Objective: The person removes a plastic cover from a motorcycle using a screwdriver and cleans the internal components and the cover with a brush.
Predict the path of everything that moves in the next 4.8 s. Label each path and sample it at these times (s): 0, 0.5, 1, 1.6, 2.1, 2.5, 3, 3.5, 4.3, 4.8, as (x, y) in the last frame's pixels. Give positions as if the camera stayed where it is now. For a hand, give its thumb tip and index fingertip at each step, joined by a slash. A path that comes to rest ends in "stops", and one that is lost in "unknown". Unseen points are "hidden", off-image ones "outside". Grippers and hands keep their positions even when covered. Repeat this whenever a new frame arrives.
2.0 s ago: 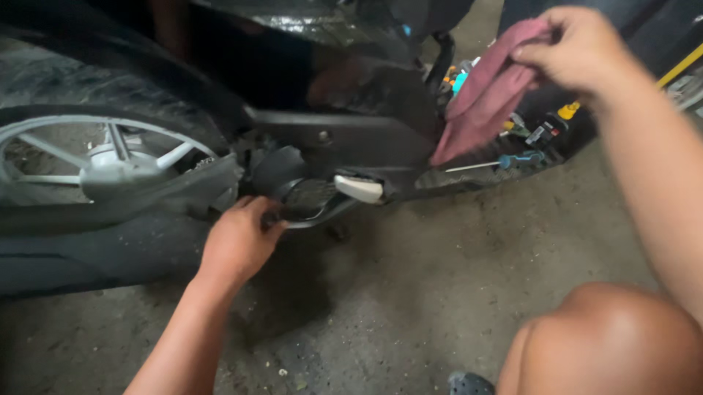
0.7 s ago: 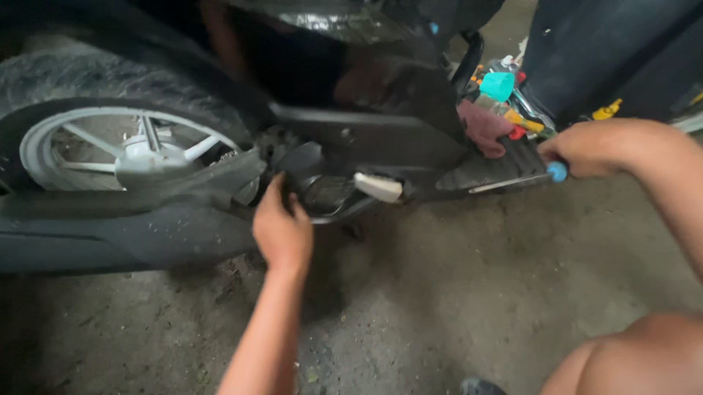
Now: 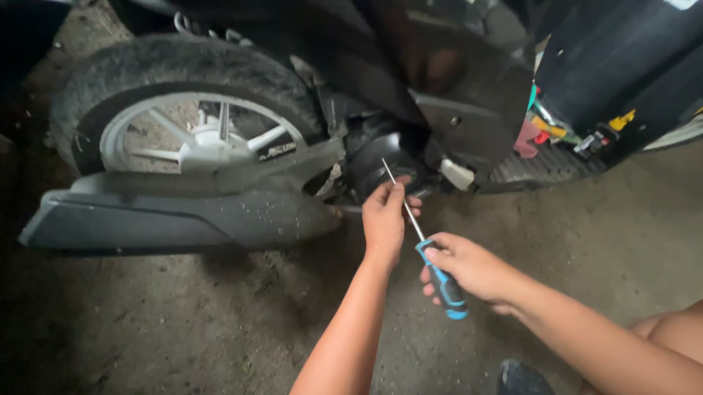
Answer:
blue and black screwdriver: (426, 247) (403, 237) (392, 227) (392, 222) (393, 220) (389, 219) (385, 216) (386, 217) stops
left hand: (398, 185)/(409, 181) (382, 181)/(387, 167) (378, 178)/(372, 154) (385, 177)/(390, 177) (385, 188)/(391, 185) (379, 181)/(390, 181) (375, 166)/(387, 166) (374, 161)/(387, 161) (371, 161)/(384, 158) (381, 169)/(381, 178)
right hand: (426, 248)/(421, 256) (406, 247)/(398, 252) (395, 235)/(389, 247) (395, 223)/(384, 234) (386, 215)/(380, 229) (390, 216)/(382, 227) (396, 215)/(379, 242) (393, 213)/(376, 242) (394, 231)/(378, 242) (394, 235)/(368, 241)

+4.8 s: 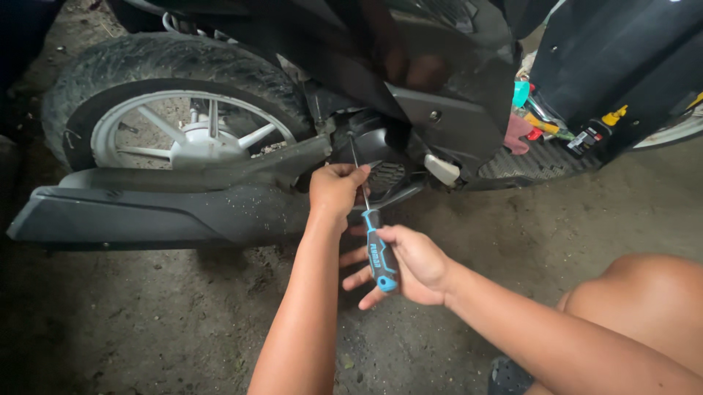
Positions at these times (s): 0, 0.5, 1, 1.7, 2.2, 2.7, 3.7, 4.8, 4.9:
left hand: (366, 166)/(367, 175) (361, 163)/(368, 166) (364, 168)/(363, 163) (365, 171)/(359, 162) (359, 167)/(356, 156) (367, 172)/(363, 162) (367, 172)/(358, 156) (363, 165)/(346, 137) (366, 162)/(349, 135)
right hand: (375, 229)/(351, 235) (375, 218)/(365, 226) (368, 218)/(357, 218) (366, 218)/(354, 217) (374, 214)/(360, 218) (376, 203)/(362, 217) (360, 198)/(364, 208) (372, 189)/(359, 203) (369, 190)/(362, 202)

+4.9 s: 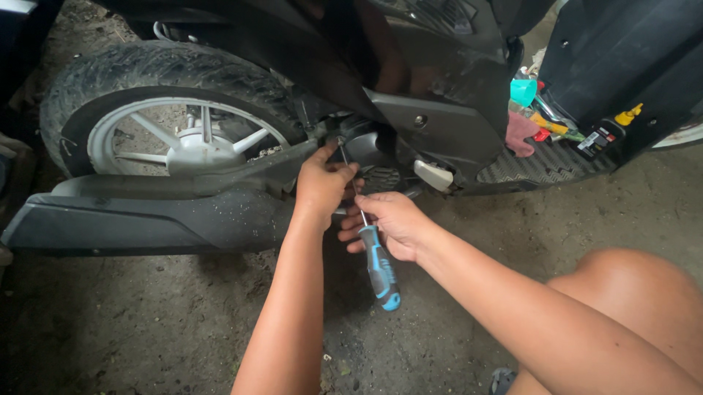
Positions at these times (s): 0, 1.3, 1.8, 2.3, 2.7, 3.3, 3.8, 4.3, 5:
blue and black screwdriver: (367, 229) (426, 237) (436, 238) (444, 194) (546, 171) (539, 161) (541, 163) (540, 163) (569, 129)
left hand: (354, 168)/(338, 140) (347, 137)/(327, 139) (342, 145)/(342, 156) (419, 192)/(426, 186) (424, 173)/(426, 167) (353, 193)/(344, 190) (355, 197)/(344, 194) (348, 196)/(338, 193) (344, 187)/(341, 189)
right hand: (357, 197)/(350, 209) (408, 209)/(415, 222) (414, 211)/(423, 225) (424, 191)/(417, 184) (527, 145)/(524, 150) (512, 157)/(512, 153) (520, 155)/(516, 154) (523, 162)/(522, 161) (554, 122)/(536, 125)

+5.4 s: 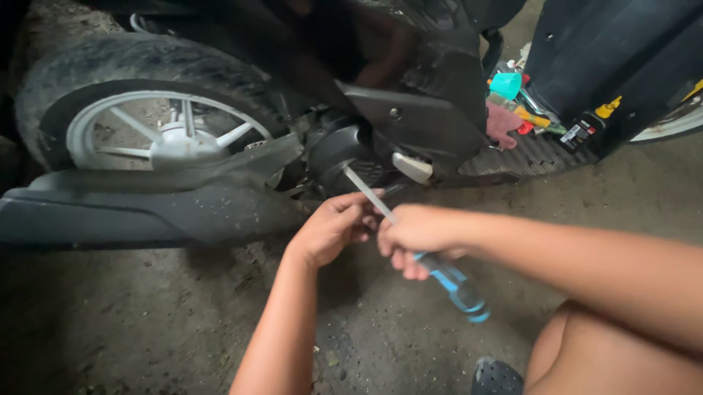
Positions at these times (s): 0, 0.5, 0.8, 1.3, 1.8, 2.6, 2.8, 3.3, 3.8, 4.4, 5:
blue and black screwdriver: (415, 244) (350, 271) (350, 266) (337, 242) (331, 237) (319, 237) (320, 237) (318, 232) (313, 231) (310, 234) (306, 234)
left hand: (360, 206)/(377, 198) (333, 216)/(338, 220) (335, 215)/(342, 214) (319, 192)/(323, 185) (316, 186)/(308, 170) (313, 178)/(308, 163) (312, 178)/(308, 163) (311, 174)/(306, 162) (306, 168)/(306, 158) (306, 168)/(307, 160) (309, 174)/(313, 168)
right hand: (387, 245)/(385, 256) (346, 286)/(347, 281) (347, 277)/(346, 276) (335, 260)/(333, 259) (332, 249)/(330, 254) (327, 235)/(308, 248) (318, 238)/(311, 256) (328, 234)/(312, 252) (321, 228)/(303, 255) (312, 232)/(301, 261) (294, 232)/(298, 254)

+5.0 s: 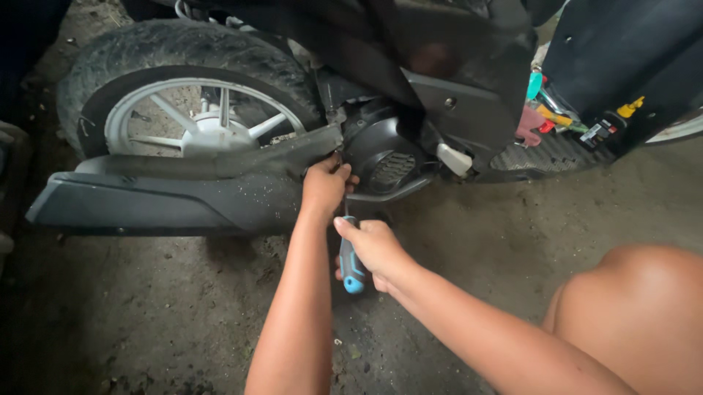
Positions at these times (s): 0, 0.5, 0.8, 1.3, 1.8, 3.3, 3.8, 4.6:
blue and black screwdriver: (347, 223) (347, 225) (351, 225) (352, 225) (346, 230) (358, 221) (363, 223) (365, 222)
left hand: (348, 165)/(349, 159) (349, 173)/(343, 180) (347, 173)/(349, 180) (345, 167)/(352, 174) (342, 171)/(350, 176) (355, 179)/(350, 189) (356, 180)/(353, 186) (355, 179)/(358, 174)
right hand: (341, 220)/(343, 242) (348, 226)/(345, 241) (340, 230)/(340, 238) (354, 235)/(351, 250) (347, 241)/(348, 250) (345, 223)/(352, 231) (351, 221)/(356, 231) (358, 204)/(352, 209)

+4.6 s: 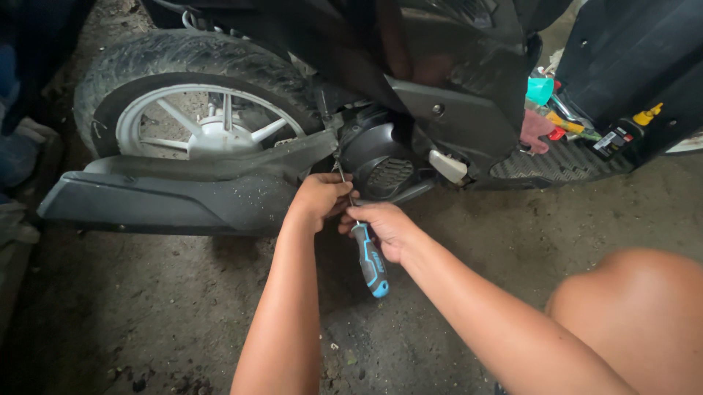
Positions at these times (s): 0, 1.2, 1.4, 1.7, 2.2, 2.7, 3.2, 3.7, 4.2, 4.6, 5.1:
blue and black screwdriver: (358, 226) (351, 232) (348, 237) (355, 234) (354, 236) (350, 237) (361, 235) (395, 243) (400, 239) (406, 239) (424, 191)
left hand: (349, 184)/(353, 179) (348, 185)/(346, 185) (346, 183)/(346, 179) (345, 183)/(343, 179) (348, 181)/(347, 176) (344, 179)/(341, 170) (339, 156)/(337, 163) (337, 154)/(332, 166) (342, 156)/(332, 164) (333, 159)/(338, 163) (364, 179)/(375, 189)
right hand: (350, 209)/(345, 213) (339, 207)/(341, 213) (342, 210)/(336, 219) (341, 206)/(338, 215) (348, 205)/(339, 212) (344, 209)/(335, 217) (344, 207)/(355, 216) (367, 220)/(376, 232) (370, 220)/(384, 231) (376, 219)/(390, 229) (401, 183)/(407, 179)

